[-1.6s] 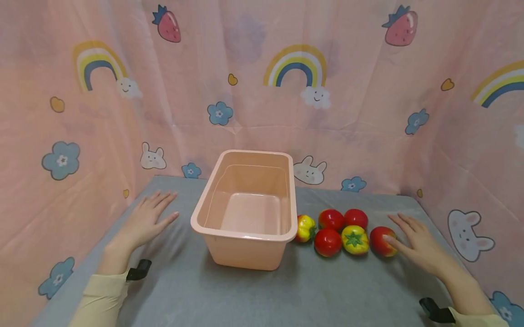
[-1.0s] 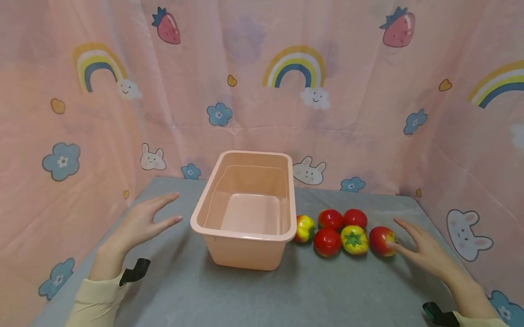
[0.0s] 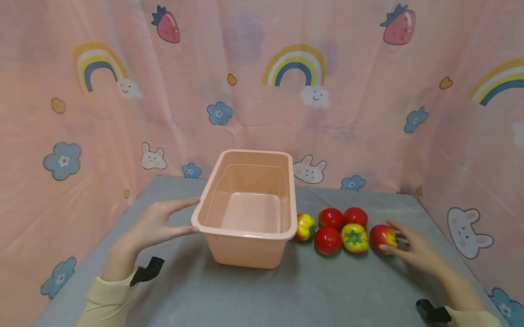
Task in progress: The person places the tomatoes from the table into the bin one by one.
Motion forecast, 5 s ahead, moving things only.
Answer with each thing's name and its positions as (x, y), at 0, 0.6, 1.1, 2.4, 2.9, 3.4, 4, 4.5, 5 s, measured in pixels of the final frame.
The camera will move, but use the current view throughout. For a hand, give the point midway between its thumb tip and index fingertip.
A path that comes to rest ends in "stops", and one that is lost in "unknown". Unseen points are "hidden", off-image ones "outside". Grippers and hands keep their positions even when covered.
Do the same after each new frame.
red and yellow tomato: (382, 239) (383, 238) (384, 238) (385, 236) (387, 230) (386, 222) (377, 211) (365, 202) (354, 196)
right hand: (388, 233) (386, 233) (386, 233) (389, 231) (391, 224) (390, 217) (381, 208) (371, 199) (360, 194)

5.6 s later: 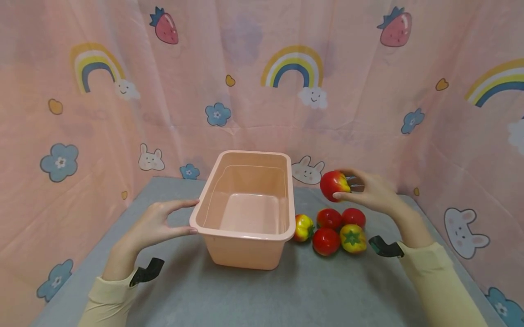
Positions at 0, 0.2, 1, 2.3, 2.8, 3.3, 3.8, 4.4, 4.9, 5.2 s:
red and yellow tomato: (335, 185) (331, 182) (313, 173) (267, 169) (258, 171) (241, 226) stops
right hand: (341, 182) (337, 180) (321, 171) (280, 166) (272, 169) (272, 169) (287, 168) (307, 175) (328, 183) (338, 191)

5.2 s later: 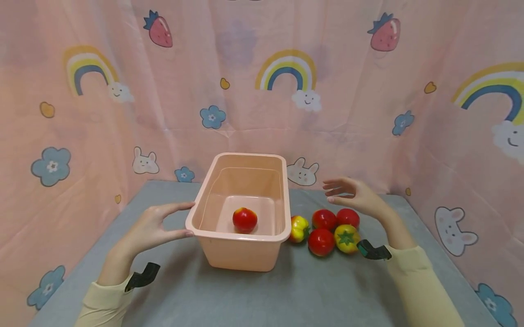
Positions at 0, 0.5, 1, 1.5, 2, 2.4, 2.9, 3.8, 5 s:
right hand: (332, 191) (346, 200) (354, 208) (360, 217) (361, 226) (359, 231) (355, 231) (354, 232) (362, 225)

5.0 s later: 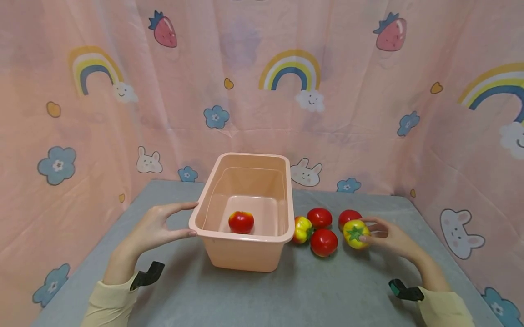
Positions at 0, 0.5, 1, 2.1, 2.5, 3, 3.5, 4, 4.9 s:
yellow-topped tomato with green stem: (356, 234) (354, 223) (352, 214) (327, 190) (306, 180) (282, 179) (270, 183) (259, 232) (259, 232)
right hand: (366, 226) (366, 215) (363, 207) (336, 184) (316, 176) (292, 175) (279, 180) (283, 181) (318, 185)

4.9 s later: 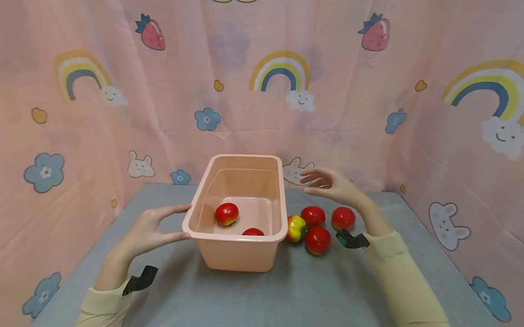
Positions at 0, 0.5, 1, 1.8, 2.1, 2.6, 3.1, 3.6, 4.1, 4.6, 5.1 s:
right hand: (309, 183) (327, 191) (340, 202) (343, 219) (338, 226) (329, 230) (327, 233) (325, 236) (326, 236) (328, 234) (332, 233)

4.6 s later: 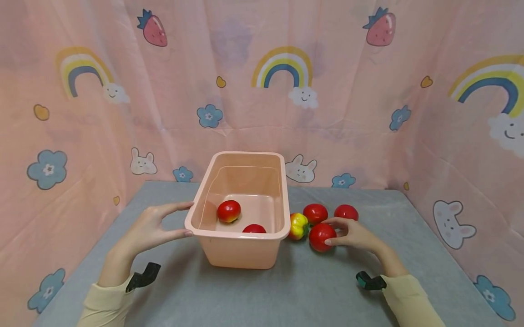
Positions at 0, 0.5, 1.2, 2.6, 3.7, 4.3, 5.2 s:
red tomato: (323, 237) (326, 236) (336, 231) (344, 215) (328, 197) (315, 187) (288, 179)
right hand: (331, 232) (335, 231) (344, 227) (352, 210) (337, 193) (325, 183) (298, 176)

